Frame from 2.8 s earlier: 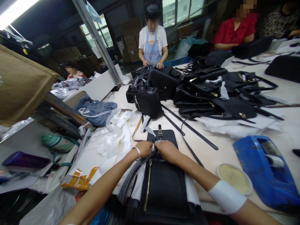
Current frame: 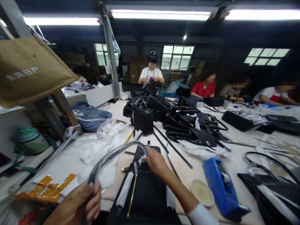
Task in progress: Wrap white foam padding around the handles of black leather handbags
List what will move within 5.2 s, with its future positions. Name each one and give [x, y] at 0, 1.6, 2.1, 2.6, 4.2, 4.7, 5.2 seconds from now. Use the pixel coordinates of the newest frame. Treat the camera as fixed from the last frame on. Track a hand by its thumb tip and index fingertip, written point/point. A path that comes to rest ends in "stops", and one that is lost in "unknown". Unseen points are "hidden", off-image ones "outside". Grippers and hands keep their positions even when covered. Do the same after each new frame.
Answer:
black leather handbag with wrapped straps: [146, 191] [200, 143] [217, 127] stops
black leather handbag with gold zipper: [143, 119] [143, 119] [143, 119] [143, 119] hidden hidden [157, 183]
right hand: [143, 161]/[142, 151] [234, 132]/[234, 128] unknown

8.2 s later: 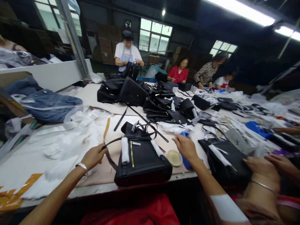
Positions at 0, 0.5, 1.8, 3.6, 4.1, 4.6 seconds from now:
black leather handbag with gold zipper: [141, 159] [143, 166] [130, 157] hidden hidden hidden
white foam padding strip: hidden hidden [33, 189] hidden [61, 191] [57, 202]
left hand: [111, 148]/[110, 152] [97, 165]/[99, 165] [11, 200]/[18, 193] [63, 185]/[66, 179] [62, 192]/[59, 192] [52, 212]/[53, 206]
right hand: [175, 140]/[176, 141] [174, 161]/[170, 156] [41, 188]/[45, 184] unknown

